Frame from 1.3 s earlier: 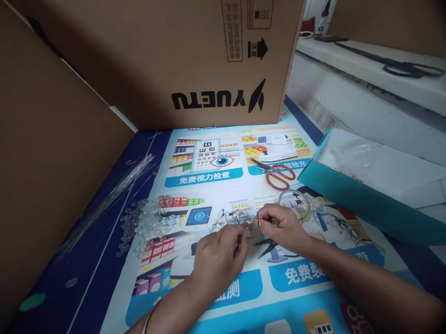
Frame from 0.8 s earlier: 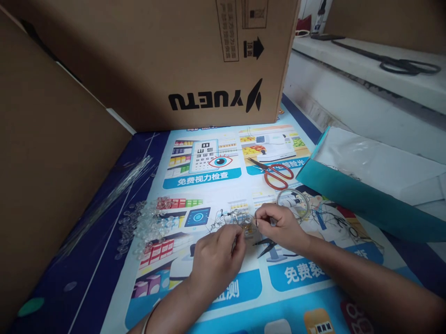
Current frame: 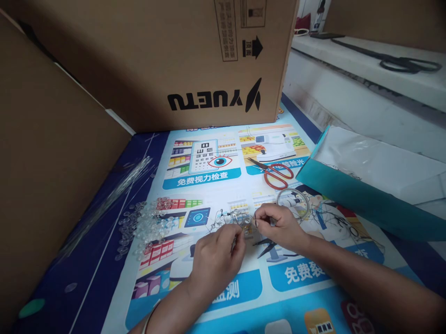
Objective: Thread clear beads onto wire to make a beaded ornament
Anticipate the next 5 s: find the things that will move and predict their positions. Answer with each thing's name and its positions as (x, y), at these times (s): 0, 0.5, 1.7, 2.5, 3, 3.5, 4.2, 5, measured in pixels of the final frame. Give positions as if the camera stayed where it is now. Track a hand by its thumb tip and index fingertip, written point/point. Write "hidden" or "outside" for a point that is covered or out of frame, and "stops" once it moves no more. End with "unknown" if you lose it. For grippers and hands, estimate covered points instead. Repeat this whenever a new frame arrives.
clear bead and wire ornament: (241, 221) (241, 221) (241, 221) (241, 221) (237, 222) (239, 231) (236, 230) (234, 227)
left hand: (239, 235)/(240, 236) (239, 235)/(240, 235) (239, 236)/(241, 236) (239, 237)/(241, 237) (239, 237)/(242, 236) (235, 229)/(232, 223) (224, 229)/(226, 223) (218, 222)/(222, 217)
right hand: (260, 223)/(258, 226) (260, 222)/(258, 226) (260, 223)/(259, 226) (259, 222)/(258, 226) (253, 227)/(247, 233) (250, 220)/(248, 225) (253, 213)/(253, 215) (255, 212)/(254, 216)

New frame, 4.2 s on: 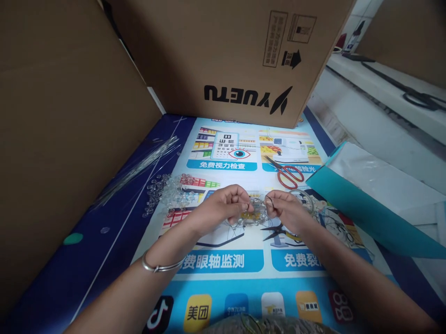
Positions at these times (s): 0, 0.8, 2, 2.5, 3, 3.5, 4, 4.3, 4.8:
left hand: (248, 206)/(249, 203) (243, 201)/(246, 197) (241, 218)/(244, 205) (234, 206)/(243, 201) (237, 208)/(247, 205) (239, 210)/(242, 210) (246, 209)/(251, 214) (248, 213)/(253, 215) (246, 220)/(256, 221)

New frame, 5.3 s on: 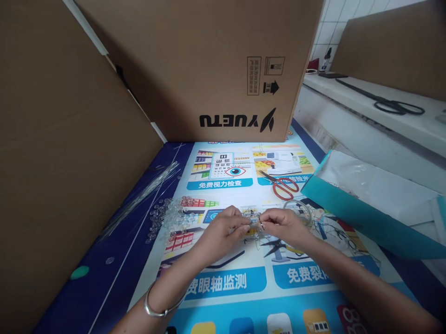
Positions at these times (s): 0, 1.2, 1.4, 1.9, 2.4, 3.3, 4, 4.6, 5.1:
clear bead and wire ornament: (254, 225) (256, 221) (257, 223) (256, 222) (256, 223) (256, 225) (261, 233) (260, 235) (260, 243)
left hand: (247, 227)/(256, 225) (250, 222)/(252, 227) (252, 224)/(254, 229) (255, 229)/(259, 234) (253, 232)/(261, 232) (251, 232)/(254, 235) (250, 220)/(251, 226) (257, 227)/(255, 228) (260, 231)/(255, 232)
right hand: (265, 225)/(261, 230) (277, 214)/(273, 218) (271, 221)/(266, 222) (265, 230)/(260, 231) (267, 231)/(267, 240) (267, 231)/(262, 236) (269, 220)/(269, 223) (271, 245)/(276, 246) (270, 253)/(254, 251)

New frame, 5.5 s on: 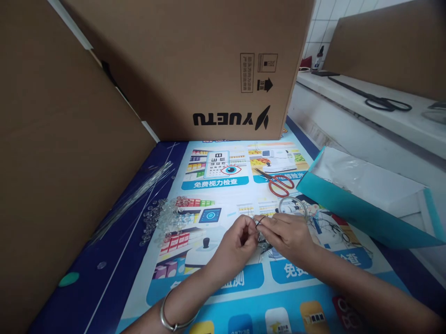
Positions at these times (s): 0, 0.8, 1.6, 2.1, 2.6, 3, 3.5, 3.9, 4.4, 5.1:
clear bead and wire ornament: (260, 236) (257, 229) (256, 224) (251, 215) (251, 214) (248, 213) (252, 218) (256, 215) (250, 213) (256, 215)
left hand: (258, 235)/(255, 235) (262, 232)/(254, 227) (254, 237)/(253, 238) (254, 227)/(247, 227) (251, 224)/(248, 222) (251, 235)/(252, 228) (248, 229)/(249, 227) (249, 229)/(250, 227) (252, 228)/(250, 236) (244, 238)/(251, 238)
right hand: (262, 229)/(256, 225) (261, 232)/(259, 229) (260, 231)/(264, 240) (259, 232)/(258, 235) (260, 232)/(254, 232) (260, 234)/(254, 234) (246, 283)/(242, 288) (258, 238)/(256, 240) (251, 248)/(251, 251) (252, 248)/(252, 253)

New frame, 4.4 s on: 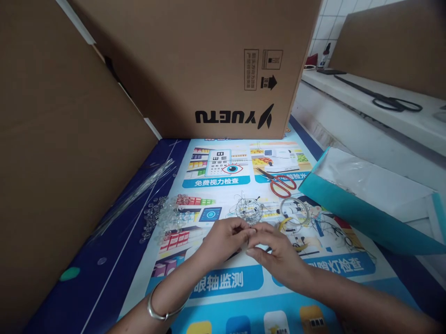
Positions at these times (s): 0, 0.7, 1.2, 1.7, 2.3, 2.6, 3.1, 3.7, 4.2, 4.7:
clear bead and wire ornament: (250, 213) (257, 216) (257, 218) (260, 217) (254, 217) stops
left hand: (252, 229)/(250, 237) (244, 239)/(251, 239) (242, 235)/(252, 234) (242, 224)/(249, 222) (243, 225)/(249, 221) (244, 220)/(248, 218) (244, 223)/(250, 223) (248, 225)/(252, 231) (251, 231)/(253, 235) (250, 232)/(255, 235)
right hand: (251, 250)/(250, 253) (252, 250)/(251, 255) (253, 252)/(248, 255) (250, 267)/(243, 268) (259, 236)/(252, 235) (258, 239)/(253, 238) (261, 225)/(256, 228) (260, 224)/(256, 229) (260, 227)/(261, 230) (258, 228)/(265, 225)

